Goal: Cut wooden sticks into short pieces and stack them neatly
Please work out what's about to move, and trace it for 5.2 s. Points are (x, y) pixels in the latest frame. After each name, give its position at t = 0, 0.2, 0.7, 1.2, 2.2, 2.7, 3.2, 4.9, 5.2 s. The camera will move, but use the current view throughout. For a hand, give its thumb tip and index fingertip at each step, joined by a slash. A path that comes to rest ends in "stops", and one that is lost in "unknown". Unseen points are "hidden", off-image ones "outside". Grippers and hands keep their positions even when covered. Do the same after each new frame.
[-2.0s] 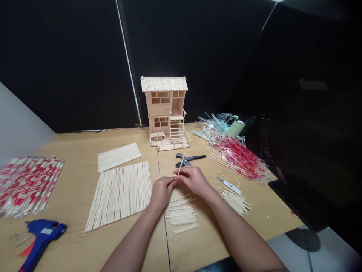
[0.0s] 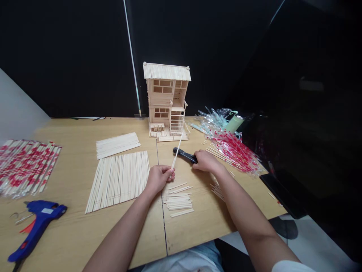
black cutting pliers: (187, 156) (192, 155) (189, 166) (185, 172) (192, 154) stops
long wooden stick: (178, 149) (177, 152) (179, 153) (183, 160) (176, 169) (173, 172) (172, 173) (175, 167) (173, 167)
wooden stick offcut: hidden hidden hidden hidden (151, 143) (151, 143) (149, 143) hidden (182, 162)
left hand: (176, 169)/(175, 173) (174, 168)/(173, 174) (170, 169)/(170, 178) (170, 174)/(170, 181) (172, 172)/(172, 177) (170, 173)/(170, 178) (168, 174)/(168, 177) (174, 173)/(175, 173) (174, 171)/(175, 171)
right hand: (195, 165)/(195, 160) (197, 167)/(195, 166) (193, 180)/(193, 178) (187, 184)/(193, 185) (190, 162)/(200, 157) (157, 147)/(158, 146) (154, 151)/(153, 148) (185, 192)/(180, 193) (179, 165)/(177, 165)

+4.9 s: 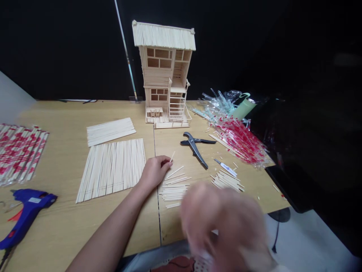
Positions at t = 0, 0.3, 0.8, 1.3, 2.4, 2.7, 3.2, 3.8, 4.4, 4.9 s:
black cutting pliers: (195, 146) (195, 146) (195, 146) (195, 146) (195, 146) (193, 144) (191, 147) (189, 158) (190, 159) (223, 142)
long wooden stick: (172, 157) (170, 157) (172, 157) (173, 159) (181, 151) (180, 152) (175, 150) (175, 150) (176, 151) (175, 160)
wooden stick offcut: hidden (180, 152) (174, 156) (174, 156) (183, 149) (181, 151) (176, 148) (176, 149) (177, 151) (177, 159)
left hand: (171, 163)/(172, 163) (170, 161)/(172, 161) (172, 163)/(173, 164) (171, 162)/(172, 164) (175, 163)/(174, 168) (173, 162)/(170, 172) (165, 158)/(165, 165) (164, 158)/(163, 164) (165, 160)/(163, 165) (169, 165)/(165, 170)
right hand: (180, 191)/(173, 190) (176, 155)/(174, 155) (170, 163)/(170, 162) (171, 161)/(173, 163) (178, 155)/(178, 154) (194, 155)/(204, 138) (200, 156)/(201, 144) (192, 174)/(192, 169) (189, 170)/(193, 176) (221, 148)/(216, 152)

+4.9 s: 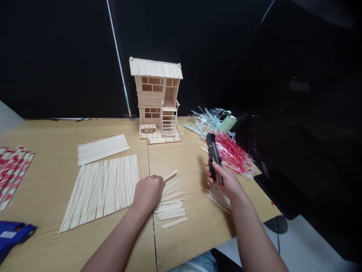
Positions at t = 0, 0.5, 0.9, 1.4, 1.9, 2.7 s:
black cutting pliers: (214, 155) (193, 155) stops
long wooden stick: (170, 175) (176, 182) (176, 182) hidden hidden hidden
wooden stick offcut: (171, 175) (176, 182) hidden hidden hidden hidden
left hand: (164, 180)/(160, 187) (173, 186)/(175, 181) (172, 184)/(177, 180) (178, 207)/(171, 186) (179, 212)/(169, 187) (173, 227)/(159, 198)
right hand: (212, 161)/(208, 165) (193, 164)/(202, 157) (187, 173)/(189, 161) (176, 208)/(174, 189) (174, 212)/(174, 188) (175, 222)/(176, 195)

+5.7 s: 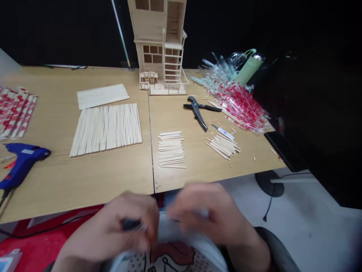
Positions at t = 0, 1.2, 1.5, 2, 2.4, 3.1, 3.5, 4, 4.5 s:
right hand: (185, 212)/(178, 199) (175, 156)/(182, 133) (174, 158)/(181, 134) (170, 149)/(178, 129) (171, 149)/(178, 130) (173, 152)/(180, 133) unknown

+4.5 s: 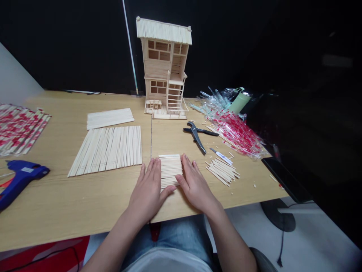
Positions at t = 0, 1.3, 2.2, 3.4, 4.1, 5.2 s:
left hand: (173, 185)/(162, 159) (172, 188)/(160, 160) (171, 189)/(159, 161) (168, 195)/(160, 168) (167, 194)/(162, 170) (167, 193)/(161, 167)

